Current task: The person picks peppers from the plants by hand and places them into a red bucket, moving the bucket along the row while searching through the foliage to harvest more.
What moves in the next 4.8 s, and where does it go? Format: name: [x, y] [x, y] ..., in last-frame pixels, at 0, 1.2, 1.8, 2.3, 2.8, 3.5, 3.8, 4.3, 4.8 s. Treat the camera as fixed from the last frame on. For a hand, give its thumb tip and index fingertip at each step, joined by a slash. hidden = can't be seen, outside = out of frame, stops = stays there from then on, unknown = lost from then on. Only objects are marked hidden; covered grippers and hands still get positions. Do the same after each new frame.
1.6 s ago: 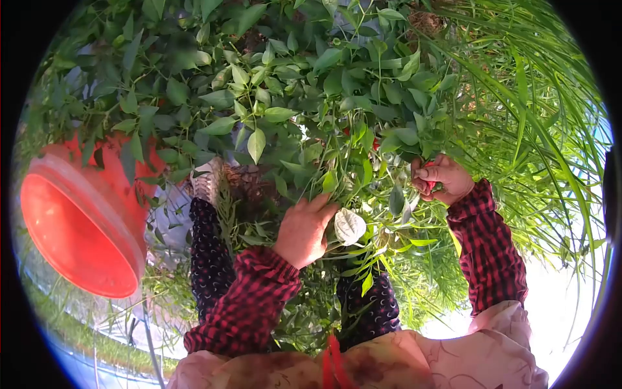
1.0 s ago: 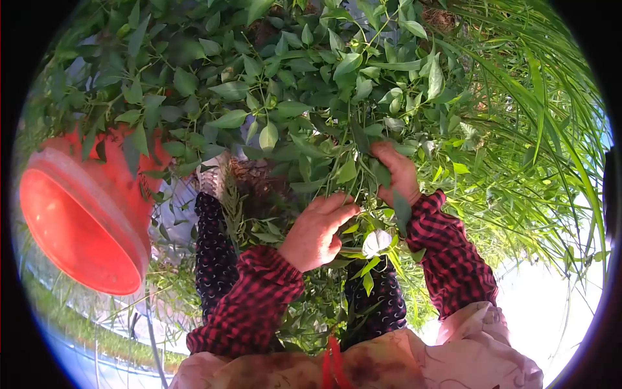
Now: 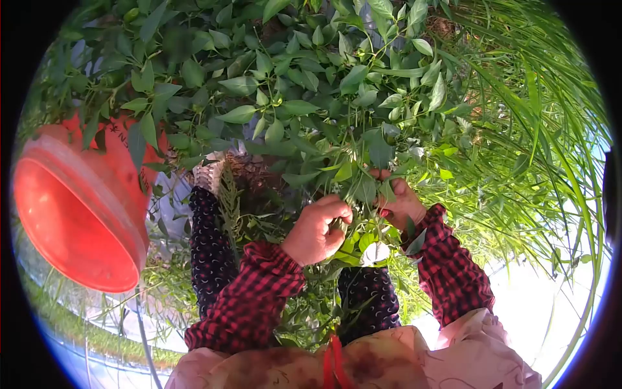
handful of red and green peppers: [385, 210] [72, 215] hidden hidden hidden hidden hidden hidden hidden
small red pepper: hidden hidden hidden [342, 133] [371, 164] [387, 166] [392, 171] [411, 212] hidden
left hand: [334, 230]/[345, 222] [342, 225]/[339, 214] [290, 203]/[288, 196] [286, 181]/[277, 159] [301, 184]/[296, 167] [320, 215]/[325, 200] [301, 203]/[305, 195] [301, 204]/[305, 196] [305, 208]/[304, 197]
right hand: [370, 204]/[362, 176] [80, 292]/[66, 277] [374, 164]/[382, 164] [373, 144]/[362, 149] [378, 158]/[367, 144] [374, 169]/[379, 160] [384, 176]/[387, 168] [401, 214]/[408, 206] [418, 83]/[405, 65]

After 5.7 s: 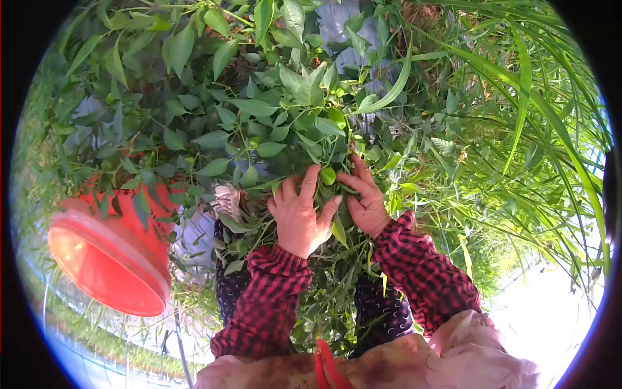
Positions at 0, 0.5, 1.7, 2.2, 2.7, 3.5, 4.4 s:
handful of green peppers with leaves: hidden [352, 153] [367, 150] [362, 171] [362, 174] [425, 135] hidden
left hand: [338, 200]/[312, 168] [349, 179]/[317, 166] [323, 185]/[321, 177] [326, 183]/[323, 171] [321, 177]/[322, 170] [311, 190]/[310, 179] [304, 183]/[308, 181]
right hand: [351, 197]/[337, 175] [340, 210]/[333, 184] [357, 156]/[357, 154] [363, 175]/[361, 167] [352, 181]/[361, 166] [419, 131]/[415, 121] [396, 171]/[398, 154]

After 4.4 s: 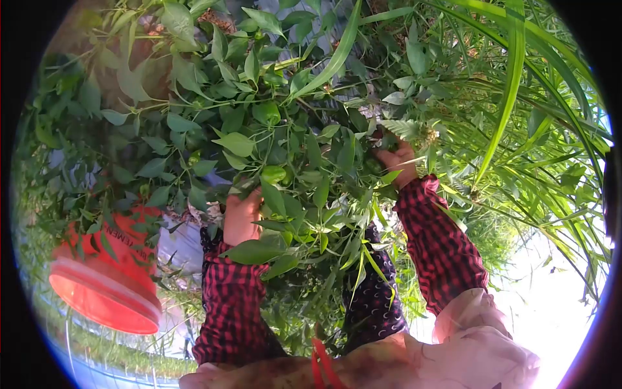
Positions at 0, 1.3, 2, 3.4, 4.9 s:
handful of green peppers with leaves: hidden [407, 166] [449, 296] hidden hidden
right hand: [373, 152]/[374, 132] [399, 173]/[402, 159] [460, 301]/[452, 292] [362, 250]/[369, 232] [294, 190]/[297, 172]

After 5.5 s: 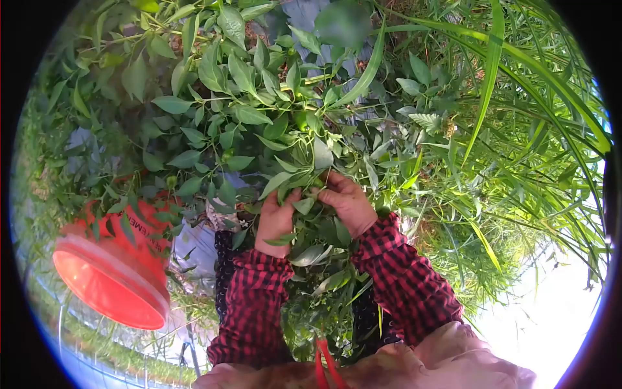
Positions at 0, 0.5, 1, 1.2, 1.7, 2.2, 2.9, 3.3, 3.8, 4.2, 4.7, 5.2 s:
handful of green peppers with leaves: hidden hidden hidden hidden [208, 278] [259, 169] [318, 74] [320, 100] [141, 373] hidden hidden hidden
left hand: [295, 187]/[299, 177] [302, 197]/[296, 185] [301, 200]/[295, 184] [298, 205]/[291, 188] [309, 202]/[297, 183] [295, 209]/[291, 184] [291, 201]/[293, 200] [285, 202]/[286, 194] [286, 199]/[290, 191] [303, 207]/[295, 196] [311, 216]/[303, 202] [306, 225]/[291, 186]
right hand: [315, 187]/[317, 178] [321, 220]/[324, 204] [321, 137]/[326, 119] [307, 139]/[318, 118] [218, 309]/[203, 282] [293, 287]/[275, 274] [298, 82]/[314, 77] [303, 113]/[302, 90] [155, 377]/[123, 355] [137, 272]/[139, 264] [258, 218]/[248, 194] [144, 318]/[132, 301]

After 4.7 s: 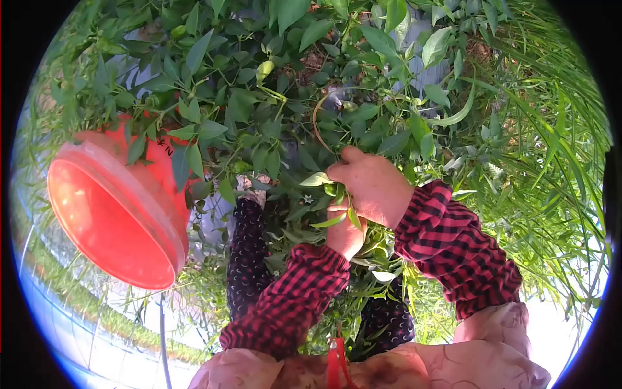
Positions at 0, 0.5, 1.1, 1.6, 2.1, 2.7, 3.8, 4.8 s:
left hand: [366, 212]/[363, 197] [362, 218]/[364, 179] [354, 221]/[359, 182] [340, 213]/[344, 175] [359, 201]/[344, 166] [393, 226]/[360, 171] [389, 227]/[365, 178] [375, 239]/[371, 192]
right hand: [340, 199]/[337, 173] [193, 288]/[186, 262] [135, 268]/[128, 259] [431, 144]/[441, 131] [383, 222]/[406, 184] [392, 245]/[410, 208] [372, 278]/[378, 268] [412, 186]/[422, 159]

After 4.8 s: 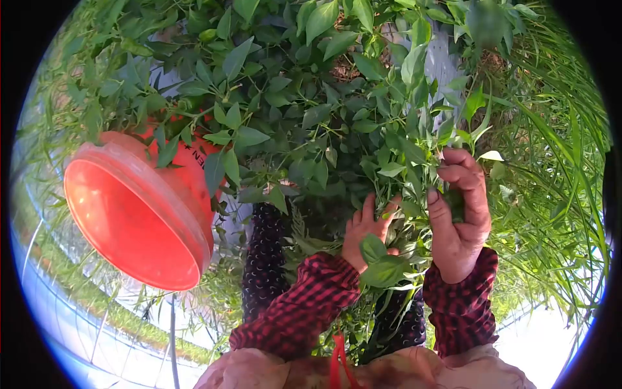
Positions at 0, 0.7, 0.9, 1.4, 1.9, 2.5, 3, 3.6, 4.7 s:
green pepper with leafy stem: hidden hidden hidden hidden [333, 149] [344, 207] [220, 334] hidden hidden
left hand: [394, 245]/[392, 199] [282, 181]/[275, 172] [262, 179]/[264, 163] [334, 217]/[330, 189] [335, 211]/[331, 194] [348, 221]/[350, 192] [355, 224]/[349, 196] [354, 227]/[350, 207] [287, 187]/[304, 183]
right hand: [437, 196]/[447, 172] [363, 322]/[347, 311] [348, 305]/[324, 291] [296, 163]/[297, 147] [315, 158]/[319, 144] [334, 222]/[332, 200] [219, 361]/[196, 335] [187, 44]/[212, 19] [313, 235]/[295, 223]

